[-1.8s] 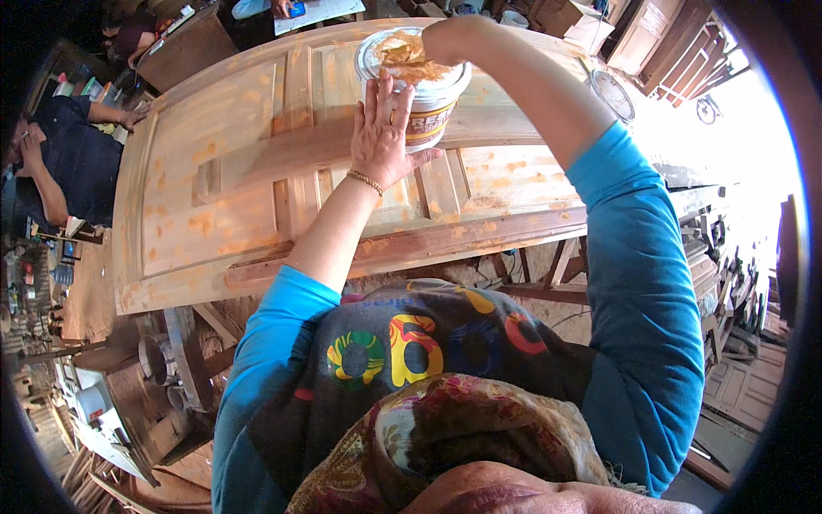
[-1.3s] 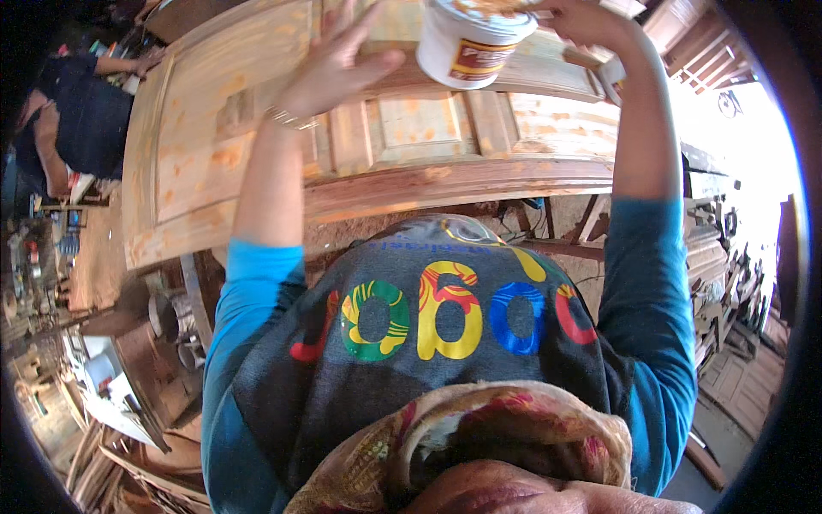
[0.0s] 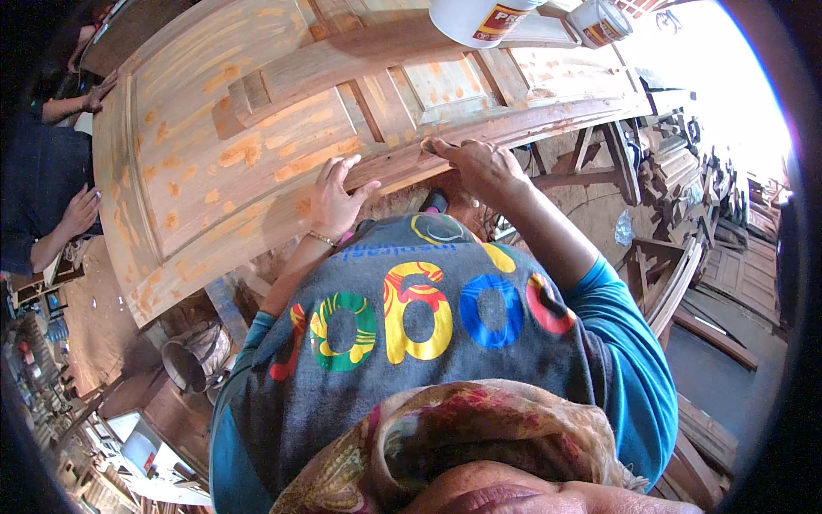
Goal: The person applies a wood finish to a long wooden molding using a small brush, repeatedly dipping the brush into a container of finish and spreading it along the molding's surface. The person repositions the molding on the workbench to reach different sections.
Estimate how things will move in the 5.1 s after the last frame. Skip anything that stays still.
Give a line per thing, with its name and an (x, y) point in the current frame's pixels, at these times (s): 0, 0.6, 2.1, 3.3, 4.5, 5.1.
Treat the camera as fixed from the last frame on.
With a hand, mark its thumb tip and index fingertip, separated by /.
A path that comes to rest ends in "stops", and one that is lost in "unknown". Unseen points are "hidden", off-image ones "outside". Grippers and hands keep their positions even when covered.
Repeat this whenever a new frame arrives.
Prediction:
small metal putty knife: (433, 146) (432, 144) (409, 154) (377, 140) (425, 147) (479, 138)
left hand: (379, 184)/(357, 158) (379, 175)/(344, 143) (381, 175)/(353, 153) (374, 170)/(354, 148) (370, 172)/(348, 152) (287, 190)/(301, 174)
right hand: (461, 165)/(438, 147) (461, 158)/(431, 139) (439, 166)/(417, 150) (395, 167)/(374, 137) (444, 167)/(420, 149) (490, 159)/(473, 130)

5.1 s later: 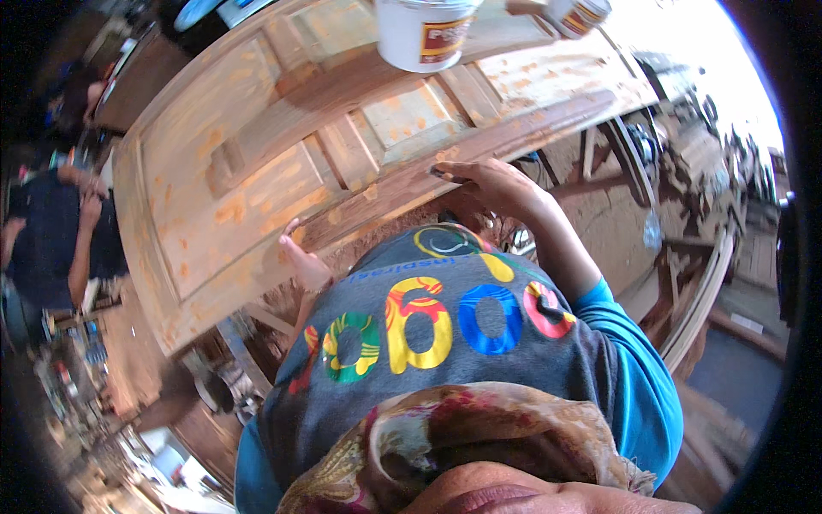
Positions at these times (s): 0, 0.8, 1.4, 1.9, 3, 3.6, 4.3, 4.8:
long wooden molding: (450, 164) (447, 167) (469, 158) (483, 146) (447, 133) (467, 132) (465, 149) (464, 147)
small metal putty knife: (442, 172) (390, 166) (539, 90) (540, 116) (537, 175) (559, 222) (566, 214) (570, 218)
left hand: (280, 240)/(294, 222) (348, 208)/(333, 217) (360, 185)/(362, 202) (360, 175)/(366, 185) (439, 124)/(397, 74) (451, 138)/(459, 119) (446, 138)/(451, 131) (447, 135)/(456, 129)
right hand: (456, 192)/(435, 164) (422, 178)/(382, 147) (550, 108)/(546, 94) (560, 127)/(550, 108) (542, 189)/(547, 169) (551, 226)/(567, 215) (570, 236)/(572, 213) (574, 228)/(568, 215)

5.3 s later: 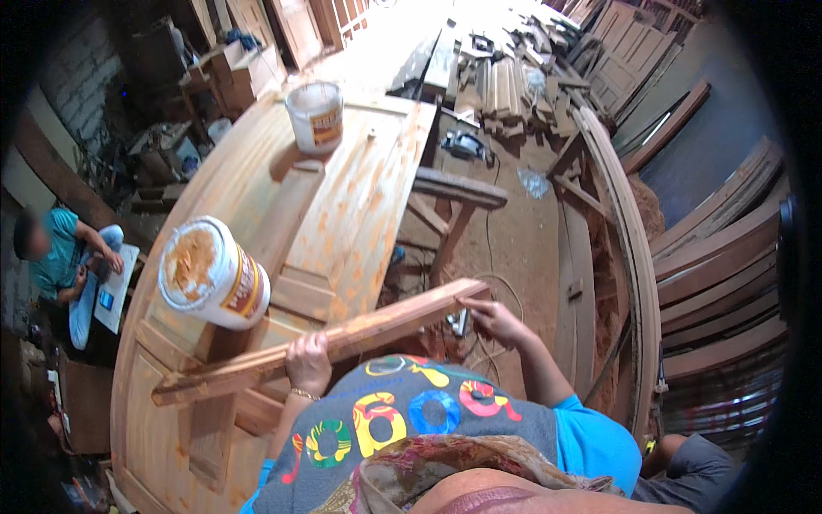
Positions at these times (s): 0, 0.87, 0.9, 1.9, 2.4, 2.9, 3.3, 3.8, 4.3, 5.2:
small metal putty knife: (461, 305) (469, 305) (469, 306) (465, 303) (456, 312) (399, 328) (388, 330) (397, 331) (382, 312) (380, 312)
right hand: (470, 314)/(457, 303) (476, 314)/(465, 298) (474, 315)/(464, 299) (470, 320)/(460, 301) (467, 326)/(460, 321) (409, 344)/(395, 326) (411, 340)/(390, 327) (409, 332)/(400, 326) (401, 316)/(383, 309) (401, 314)/(382, 309)

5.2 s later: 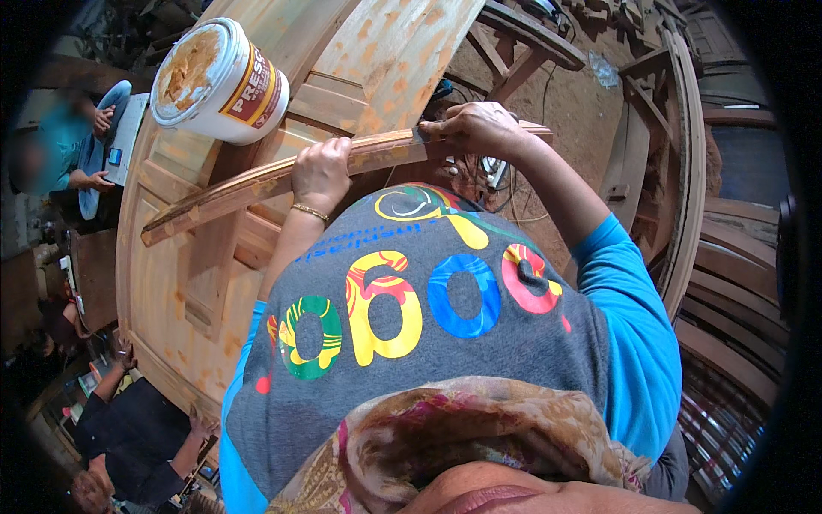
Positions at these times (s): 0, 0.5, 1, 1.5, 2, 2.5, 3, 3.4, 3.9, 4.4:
long wooden molding: (347, 155) (343, 155) (334, 161) (351, 173) (235, 104) (191, 95) (306, 126) (330, 147) (325, 173) (322, 183)
small metal putty knife: (423, 134) (443, 122) (415, 150) (417, 181) (321, 162) (436, 74) (547, 213) (538, 210) (445, 131) (399, 110)
left hand: (339, 160)/(346, 149) (340, 157)/(347, 147) (313, 194)/(306, 189) (296, 167)/(302, 164) (143, 91)/(138, 82) outside (293, 160)/(306, 137) (305, 192)/(316, 162) (315, 207)/(306, 152) (332, 201)/(313, 174)
right hand: (447, 141)/(425, 130) (461, 145)/(442, 102) (435, 162)/(425, 131) (431, 166)/(425, 149) (346, 130)/(351, 118) (439, 77)/(451, 40) (537, 216)/(555, 212) (533, 218)/(547, 213) (444, 153)/(455, 123) (419, 133)/(403, 102)

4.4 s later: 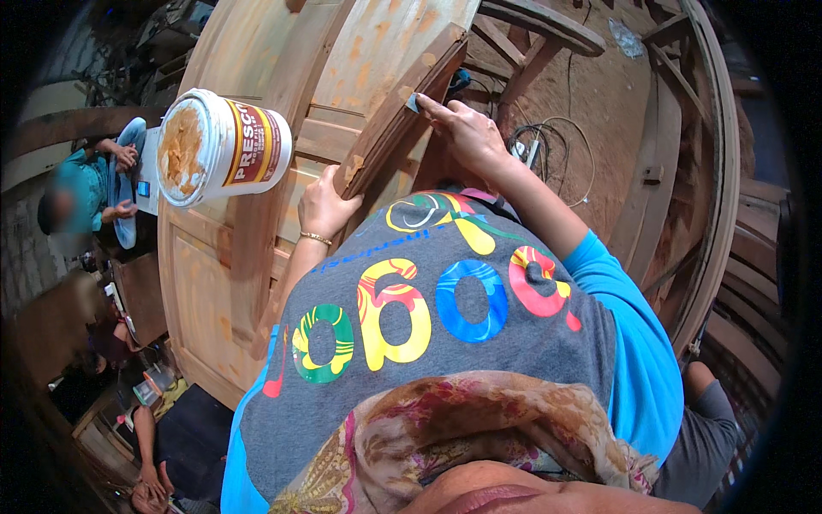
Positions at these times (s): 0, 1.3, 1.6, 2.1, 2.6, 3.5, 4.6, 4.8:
long wooden molding: (349, 180) (339, 163) (338, 161) (342, 164) stops
small metal putty knife: (417, 104) (455, 43) (443, 38) (458, 34) (446, 42) (460, 38) (449, 43) (447, 45)
left hand: (360, 198)/(340, 172) (350, 191)/(329, 157) (348, 190)/(326, 157) (349, 189)/(325, 156) (352, 191)/(330, 159) (355, 188)/(330, 153) (356, 180)/(334, 147) (358, 180)/(334, 147)
right hand: (440, 126)/(421, 96) (462, 57)/(455, 42) (462, 54)/(447, 34) (476, 43)/(462, 31) (468, 65)/(449, 37) (473, 54)/(460, 31) (461, 52)/(446, 45) (459, 51)/(443, 40)

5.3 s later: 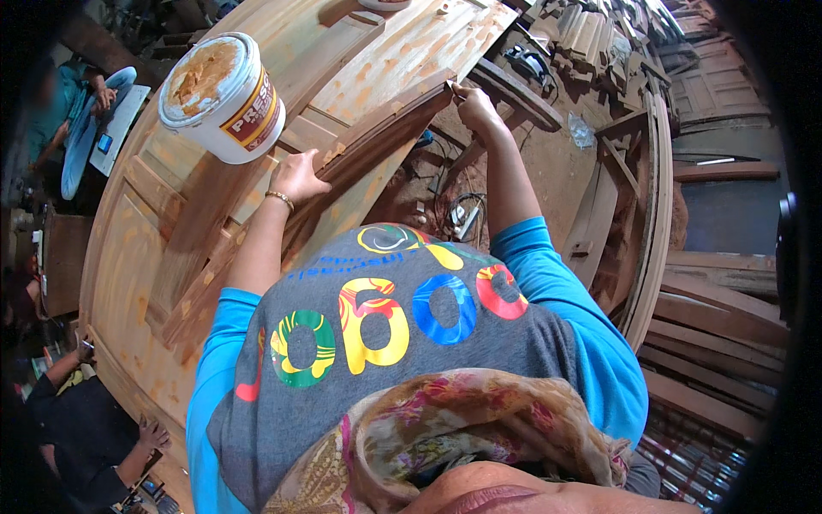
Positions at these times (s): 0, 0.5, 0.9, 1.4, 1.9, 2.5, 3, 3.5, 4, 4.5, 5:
long wooden molding: (324, 175) (321, 168) (323, 172) (319, 176) (327, 162) (303, 185) (303, 185) (330, 175) (346, 185) (326, 208) (327, 207)
small metal putty knife: (453, 87) (395, 123) (399, 120) (353, 149) (392, 121) (367, 143) (354, 190) (436, 141) hidden hidden hidden
large white tub with orange filler on its lid: (224, 99) (224, 99) (224, 99) (224, 99) (224, 99) (251, 85) (267, 80) stops
left hand: (326, 190)/(312, 152) (325, 185)/(314, 149) (329, 180)/(321, 150) (332, 177)/(322, 148) (335, 172)/(324, 148) (288, 124)/(271, 104) (247, 251)/(210, 239) (190, 285)/(197, 299) (181, 321)/(195, 321) (184, 314)/(195, 319) (186, 315)/(192, 314)
right hand: (455, 98)/(451, 85) (407, 140)/(398, 126) (415, 145)/(400, 115) (375, 176)/(356, 145) (398, 139)/(390, 120) (372, 159)/(369, 139) (365, 202)/(350, 182) (422, 143)/(421, 145) (438, 113)/(446, 124) (423, 123)/(426, 128) (429, 132)/(431, 134)

